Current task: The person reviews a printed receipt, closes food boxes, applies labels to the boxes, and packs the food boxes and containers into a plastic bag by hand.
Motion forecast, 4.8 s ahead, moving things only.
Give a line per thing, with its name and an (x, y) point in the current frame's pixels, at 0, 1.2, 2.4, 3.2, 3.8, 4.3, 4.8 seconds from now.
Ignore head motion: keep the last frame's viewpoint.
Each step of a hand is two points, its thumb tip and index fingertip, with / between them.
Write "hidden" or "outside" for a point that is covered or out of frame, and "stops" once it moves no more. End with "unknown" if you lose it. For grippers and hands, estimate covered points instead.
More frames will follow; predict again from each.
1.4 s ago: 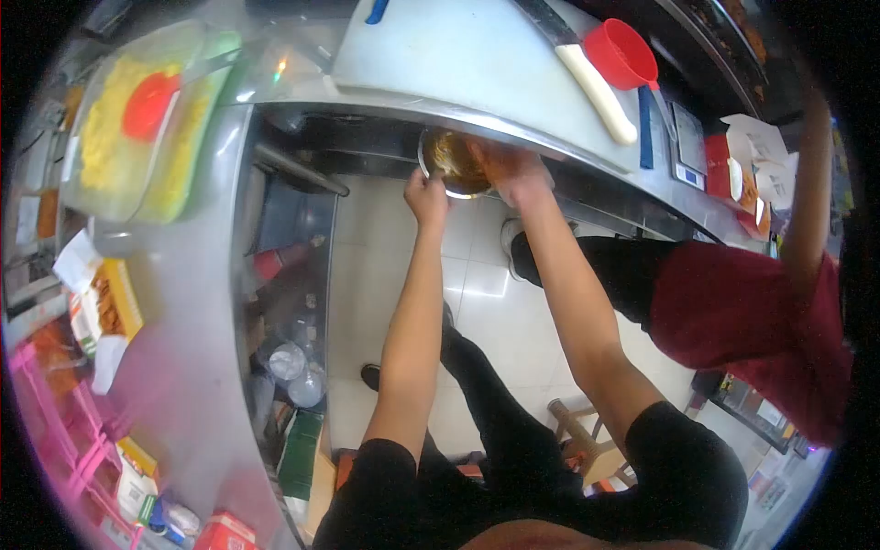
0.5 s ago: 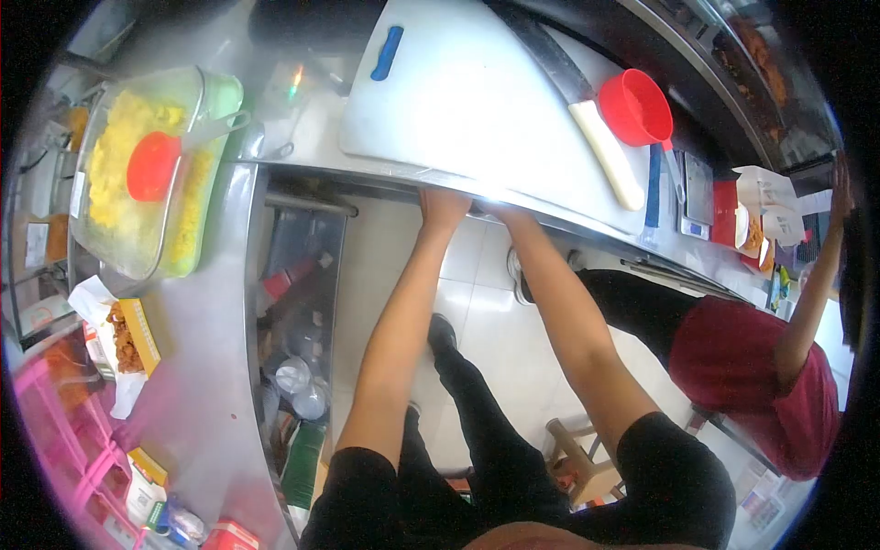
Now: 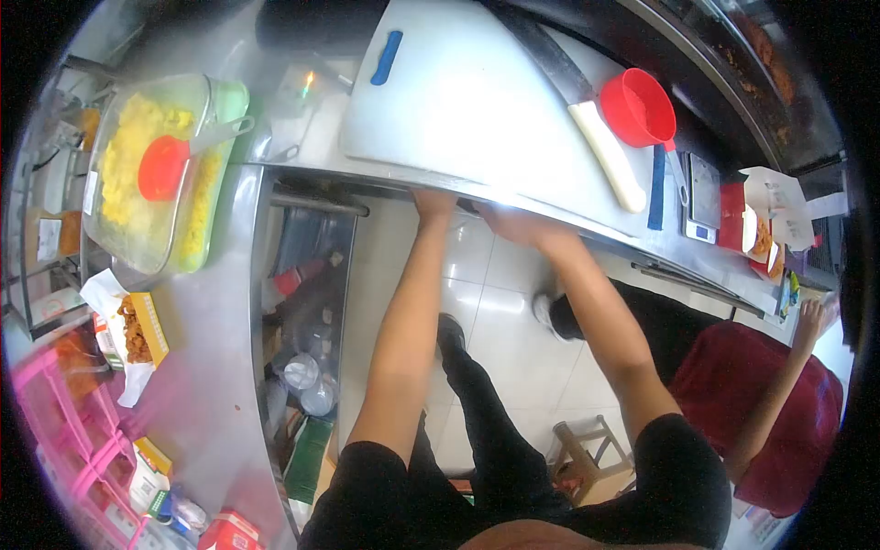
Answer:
metal bowl with sauce: hidden (477, 203) (459, 216) stops
printed order receipt: hidden hidden (222, 486) (209, 519) (207, 507) (213, 511) (220, 519)
red takeaway box of chicken: hidden hidden (223, 510) (232, 537) outside stops
left hand: (457, 167)/(444, 155) (436, 202)/(467, 200) outside outside outside (238, 516)/(207, 516) (243, 525)/(215, 521)
right hand: (482, 197)/(481, 178) (573, 448)/(563, 429) (240, 493)/(235, 480) outside/(227, 540) (213, 505)/(198, 500) (154, 464)/(142, 449) (173, 485)/(167, 477)

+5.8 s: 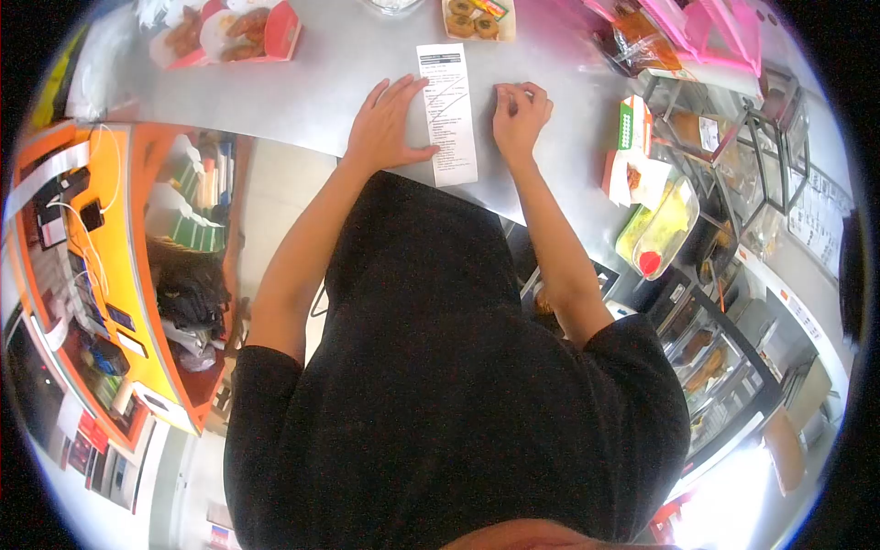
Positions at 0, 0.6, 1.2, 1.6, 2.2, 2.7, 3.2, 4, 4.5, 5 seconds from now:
printed order receipt: (447, 114) (432, 97) (427, 92) (428, 92) (427, 91) (425, 92) (427, 94) (429, 95) (401, 69) hidden
left hand: (438, 146)/(429, 80) (423, 137)/(418, 89) (427, 144)/(412, 88) (428, 146)/(414, 88) (426, 145)/(411, 88) (430, 156)/(410, 89) (431, 158)/(410, 89) (429, 161)/(413, 90) (382, 155)/(359, 63) unknown
right hand: (497, 94)/(500, 88) (441, 109)/(441, 87) (455, 142)/(452, 129) (466, 84)/(463, 78) (435, 141)/(433, 136) (433, 157)/(431, 152) (458, 71)/(466, 62) (427, 63)/(448, 57) (414, 28)/(425, 16) unknown

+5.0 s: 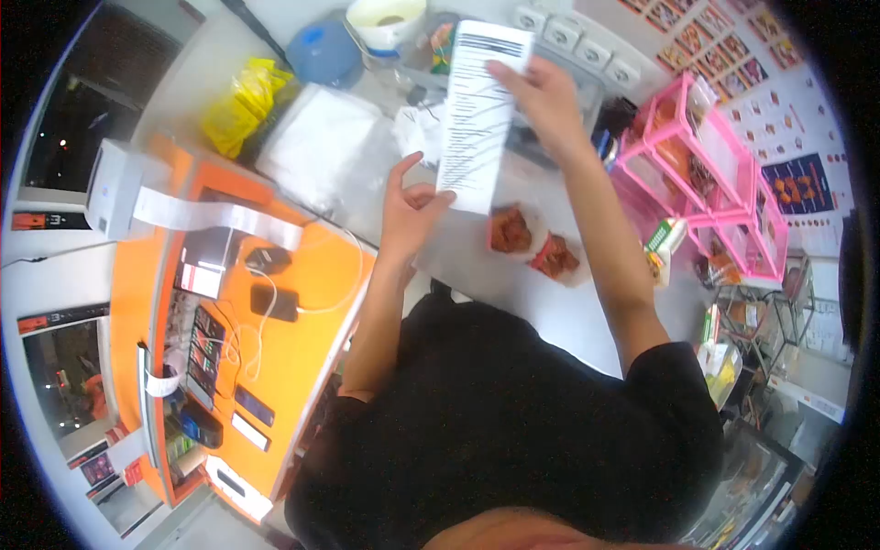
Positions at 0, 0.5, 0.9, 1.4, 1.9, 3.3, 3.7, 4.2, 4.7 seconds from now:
printed order receipt: (480, 114) (438, 127) stops
red takeaway box of chicken: (513, 230) (513, 230) (512, 230) (440, 244) (436, 244) (443, 249) (444, 250) (439, 254) (451, 259)
left hand: (451, 199)/(422, 158) (434, 174)/(411, 163) (488, 246)/(481, 186) (448, 272)/(411, 222) (439, 288)/(419, 246) (442, 282)/(427, 229) (440, 287)/(430, 222) (440, 285)/(444, 217) (447, 290)/(457, 233)
right hand: (489, 68)/(484, 62) (436, 97)/(457, 101) (543, 200)/(540, 212) (468, 214)/(463, 216) (463, 275)/(457, 242) (467, 264)/(465, 252) (465, 275)/(462, 268) (446, 269)/(455, 237) (454, 261)/(469, 240)

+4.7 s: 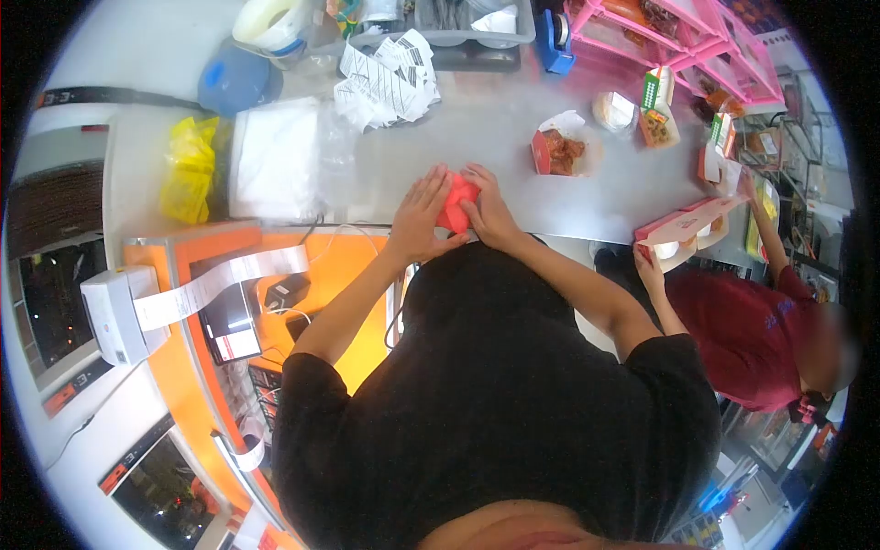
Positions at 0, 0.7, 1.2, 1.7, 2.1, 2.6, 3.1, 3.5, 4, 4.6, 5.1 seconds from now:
red takeaway box of chicken: (458, 202) (447, 205) (447, 209) (446, 209) (447, 209) (446, 208) (442, 207) (440, 205) (447, 199) stops
left hand: (468, 235)/(450, 173) (445, 212)/(426, 179) (447, 209)/(427, 176) (445, 209)/(428, 179) (444, 210)/(432, 180) (441, 206)/(432, 180) (440, 204)/(426, 177) (445, 202)/(430, 172) (457, 228)/(406, 176) (443, 204)/(424, 199) (435, 207)/(425, 200)

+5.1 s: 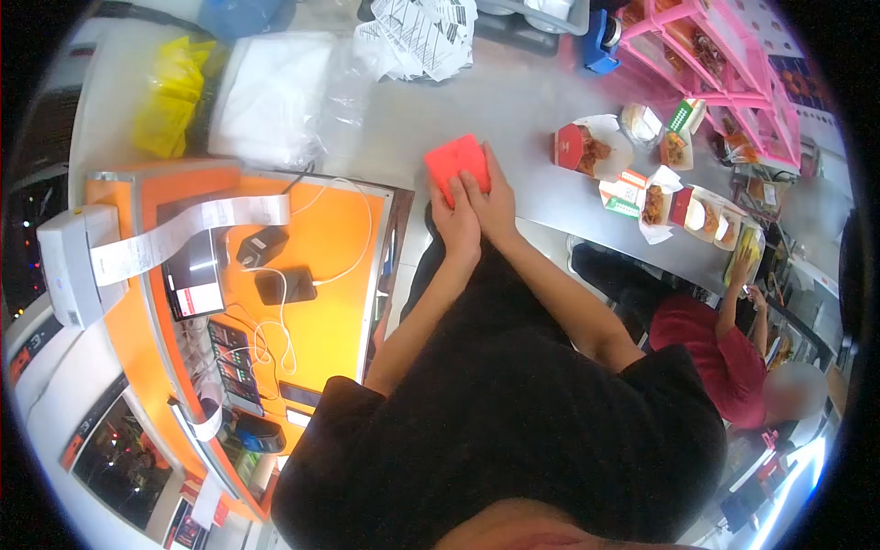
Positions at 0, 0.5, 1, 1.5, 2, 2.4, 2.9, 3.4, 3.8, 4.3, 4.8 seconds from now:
red takeaway box of chicken: (458, 168) (450, 159) (427, 105) stops
red takeaway box of chicken: (588, 148) (588, 148) (588, 148) (543, 153) (538, 145) (540, 163) (548, 167) (544, 171) (533, 170) (537, 172) (526, 174)
left hand: (451, 178)/(437, 167) (436, 172)/(442, 166) (486, 148)/(459, 121) (537, 184)/(541, 142) (537, 163)/(536, 135) (540, 192)/(540, 151) (554, 209)/(557, 148) (546, 176)/(552, 144) (541, 168)/(538, 161) (541, 167)/(538, 159) (525, 156)/(526, 150)
right hand: (464, 175)/(487, 144) (457, 172)/(482, 142) (656, 186)/(654, 170) (582, 188)/(594, 148) (561, 161)/(578, 138) (554, 170)/(572, 155) (554, 187)/(567, 172) (575, 179)/(578, 173) (559, 169)/(560, 166) (556, 171)/(556, 166) (547, 177)/(550, 177)

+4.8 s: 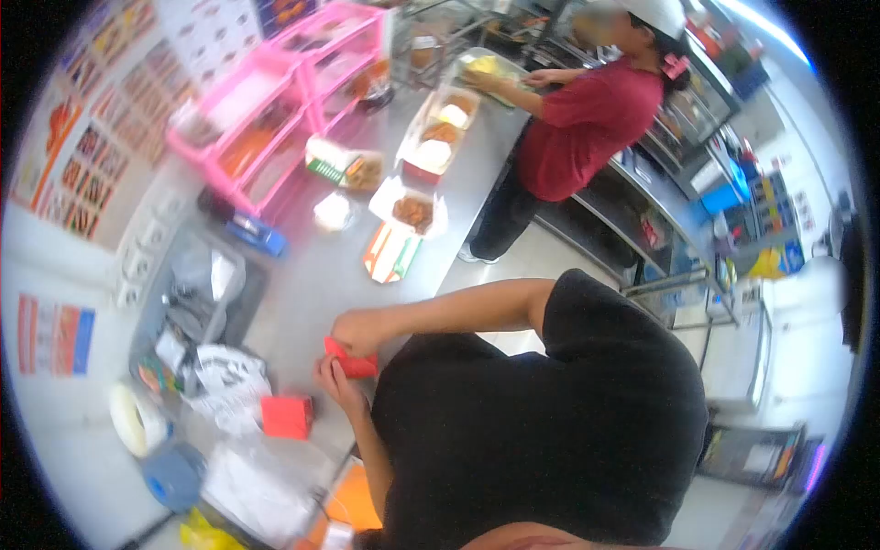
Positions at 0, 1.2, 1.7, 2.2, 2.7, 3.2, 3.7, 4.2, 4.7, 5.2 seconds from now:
red takeaway box of chicken: (352, 360) (342, 356) (339, 362) (277, 386) (300, 386) stops
small clear lidded container: (334, 212) (334, 212) (334, 212) (334, 212) (334, 212) (312, 272) (305, 324) stops
green-orange paper-lined chicken box: (403, 230) (403, 230) (403, 230) (403, 230) (403, 230) (403, 230) (403, 229) (368, 262) (363, 258) (363, 256)
left hand: (335, 362)/(333, 354) (351, 355)/(325, 340) (352, 397)/(298, 389) (309, 411)/(261, 415) (299, 420)/(243, 406) (329, 329)/(306, 324) (388, 275)/(385, 278) (351, 298)/(358, 299) (385, 293)/(371, 274) (379, 285)/(370, 266)
right hand: (353, 351)/(355, 345) (352, 356)/(346, 345) (361, 374)/(320, 339) (298, 399)/(272, 359) (344, 275)/(323, 244) (317, 300)/(292, 269) (444, 188)/(438, 195) (419, 233)/(414, 235) (393, 266)/(377, 256) (390, 276)/(374, 262)

